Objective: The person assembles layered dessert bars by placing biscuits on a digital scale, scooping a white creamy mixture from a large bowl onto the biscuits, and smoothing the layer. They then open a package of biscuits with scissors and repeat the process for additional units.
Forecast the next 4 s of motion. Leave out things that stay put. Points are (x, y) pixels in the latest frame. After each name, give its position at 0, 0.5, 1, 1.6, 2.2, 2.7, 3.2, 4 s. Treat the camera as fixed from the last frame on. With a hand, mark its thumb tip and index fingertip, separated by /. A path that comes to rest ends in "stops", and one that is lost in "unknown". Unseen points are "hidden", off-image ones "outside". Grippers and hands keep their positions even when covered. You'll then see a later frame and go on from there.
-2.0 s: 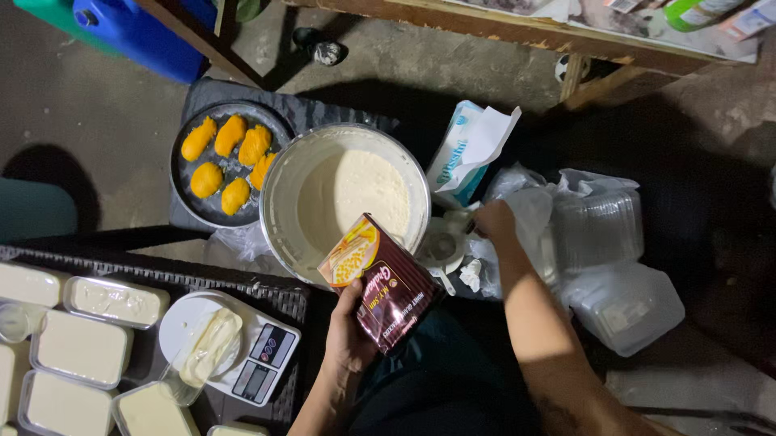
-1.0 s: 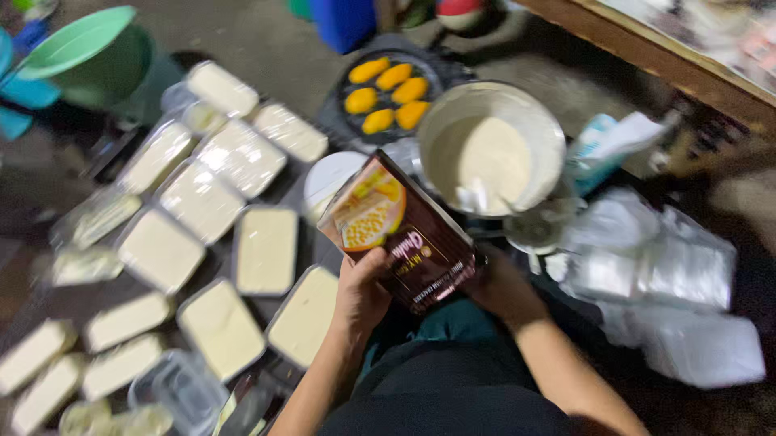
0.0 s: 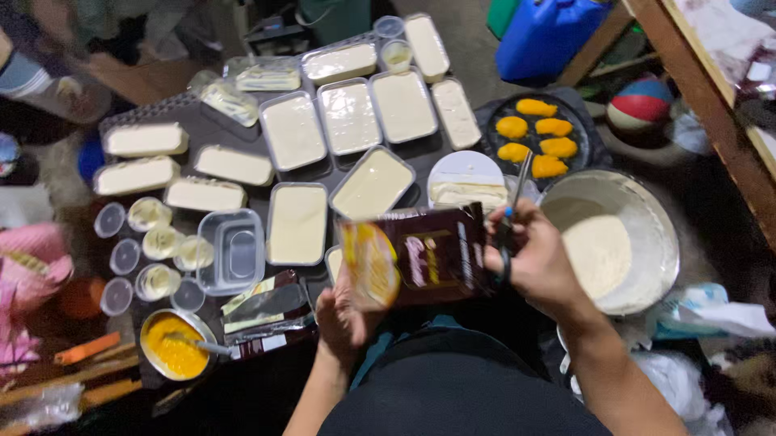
maroon pack of graham crackers: (412, 257) (417, 262) (406, 254) (440, 261) (466, 278) (470, 293) (497, 320) (542, 323)
black-handled scissors: (508, 218) (496, 221) (519, 283) (549, 308) (559, 325) (558, 340) (595, 364) (628, 370)
left hand: (326, 295)/(361, 250) (387, 289)/(388, 259) (375, 273)/(382, 263) (411, 273)/(413, 253) (438, 284)/(442, 262) (443, 293)/(443, 274) (482, 316)/(487, 297) (529, 295)/(537, 301)
right hand: (480, 254)/(492, 220) (485, 241)/(488, 211) (508, 333)/(503, 265) (533, 344)/(561, 317) (533, 355)/(568, 333) (526, 369)/(560, 314) (538, 393)/(618, 307) (611, 366)/(645, 376)

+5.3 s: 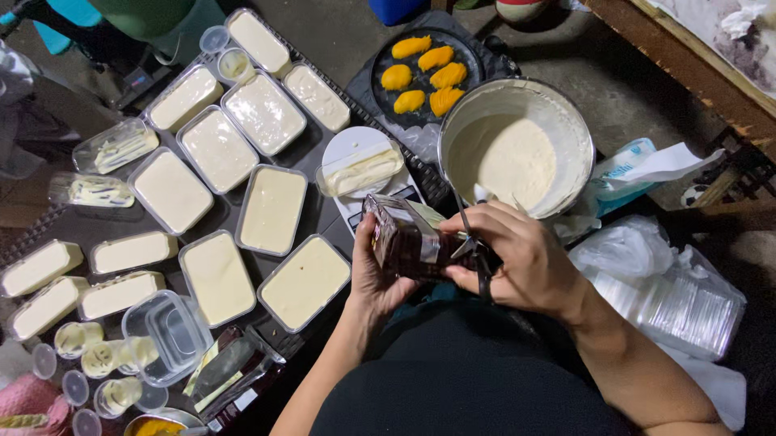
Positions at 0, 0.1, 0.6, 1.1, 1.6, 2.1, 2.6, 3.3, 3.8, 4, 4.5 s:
maroon pack of graham crackers: (415, 242) (408, 248) (397, 247) (382, 216) (382, 227) (368, 223) (378, 247) (393, 275) (401, 288) (406, 291) (462, 288)
black-handled scissors: (475, 248) (468, 251) (483, 234) (449, 320) (438, 316) (411, 308) (419, 312) (423, 294) (429, 284) (445, 292) (547, 300)
left hand: (367, 214)/(417, 209) (364, 216)/(415, 216) (351, 222)/(392, 219) (324, 201)/(364, 180) (329, 219)/(366, 198) (316, 223)/(354, 201) (339, 255)/(377, 229) (363, 280)/(395, 258) (367, 296)/(404, 270) (371, 298)/(406, 276) (434, 265)/(459, 273)
right hand: (451, 275)/(449, 231) (447, 262)/(446, 237) (449, 265)/(463, 246) (464, 368)/(423, 328) (445, 364)/(410, 322) (400, 345)/(400, 340) (413, 334)/(419, 343) (416, 316)/(421, 324) (422, 307)/(424, 311) (443, 306)/(442, 315) (537, 299)/(564, 300)

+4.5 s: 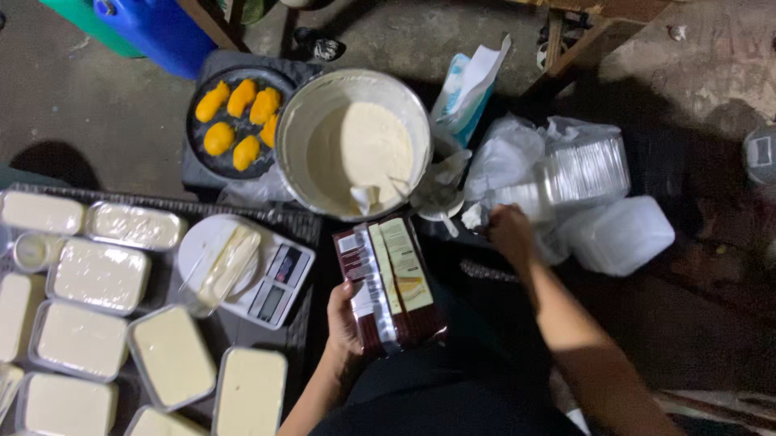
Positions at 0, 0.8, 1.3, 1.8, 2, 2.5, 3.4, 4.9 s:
maroon pack of graham crackers: (390, 285) (427, 188) (412, 167) (294, 311) (251, 386) outside outside outside
black-handled scissors: (483, 225) (472, 182) hidden hidden hidden hidden hidden hidden
left hand: (351, 284)/(382, 270) (384, 199)/(391, 181) (389, 184)/(348, 153) (294, 274)/(270, 274) (255, 329)/(251, 339) outside outside outside
right hand: (474, 229)/(495, 216) (478, 201)/(483, 192) (415, 174)/(397, 120) (332, 284)/(282, 246) (296, 330)/(253, 299) (238, 435)/(221, 404) outside outside

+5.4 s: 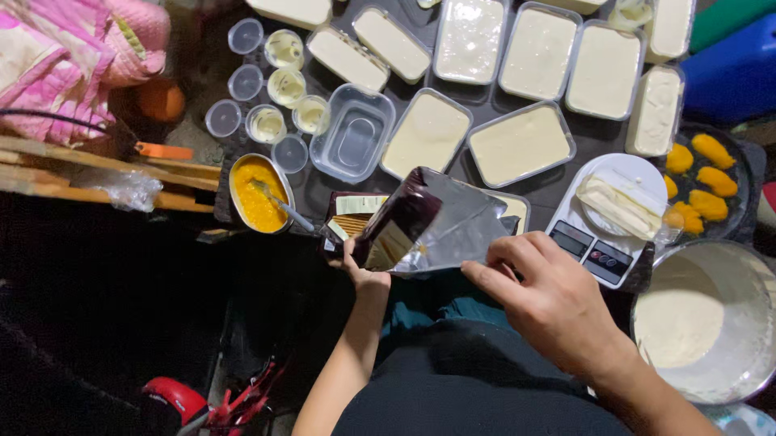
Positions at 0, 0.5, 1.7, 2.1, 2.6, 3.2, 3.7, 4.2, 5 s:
maroon pack of graham crackers: (355, 225) (388, 228) hidden hidden hidden (542, 279) (443, 252) (408, 232) (402, 232)
empty maroon foil wrapper: (434, 223) (536, 262) outside outside outside hidden hidden hidden hidden
left hand: (346, 239)/(359, 229) (359, 251)/(369, 248) outside outside outside (720, 357)/(724, 358) (394, 278)/(374, 276) (398, 257)/(410, 254) (404, 252)/(393, 256)
right hand: (505, 288)/(469, 263) (609, 343)/(594, 309) outside outside outside outside (475, 273)/(468, 263) (449, 233)/(441, 211) (433, 241)/(437, 234)

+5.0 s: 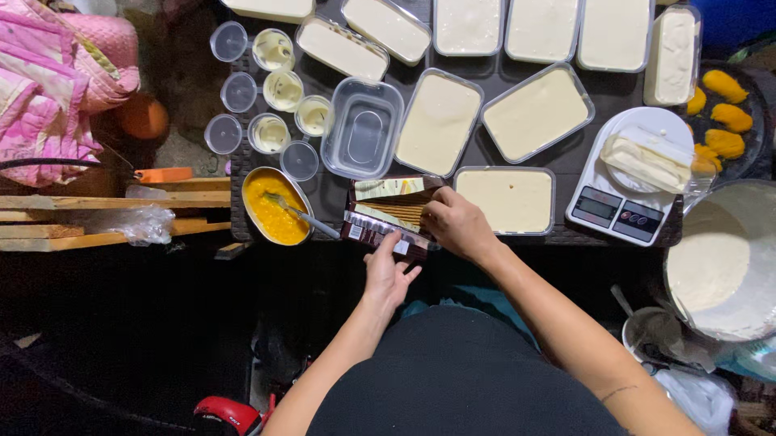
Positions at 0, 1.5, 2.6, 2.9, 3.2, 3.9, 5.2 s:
left hand: (395, 235)/(386, 241) (389, 240)/(397, 235) (386, 251)/(393, 249) (387, 253)/(386, 254) (383, 248)/(334, 244) (387, 233)/(364, 238) (613, 172)/(617, 171)
right hand: (424, 220)/(427, 213) (435, 235)/(434, 230) (429, 233)/(430, 224) (431, 229)/(432, 224) (430, 236)/(428, 223) (424, 240)/(427, 232) (735, 238)/(735, 229)

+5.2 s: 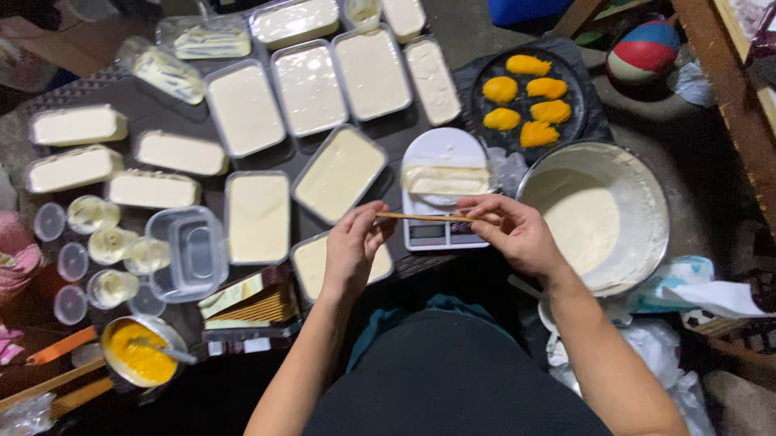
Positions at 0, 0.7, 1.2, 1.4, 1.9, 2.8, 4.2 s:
single graham cracker: (427, 217) (464, 167) (453, 167) (451, 167) stops
left hand: (371, 210)/(382, 204) (409, 181)/(402, 172) (405, 175)/(396, 158) (443, 186)/(428, 164) (448, 192)/(428, 168) (448, 193)/(427, 169) (414, 183)/(391, 155)
right hand: (478, 228)/(475, 221) (497, 182)/(497, 168) (482, 188)/(488, 167) (475, 198)/(479, 165) (471, 205)/(478, 172) (471, 210)/(478, 176) (519, 182)/(516, 149)

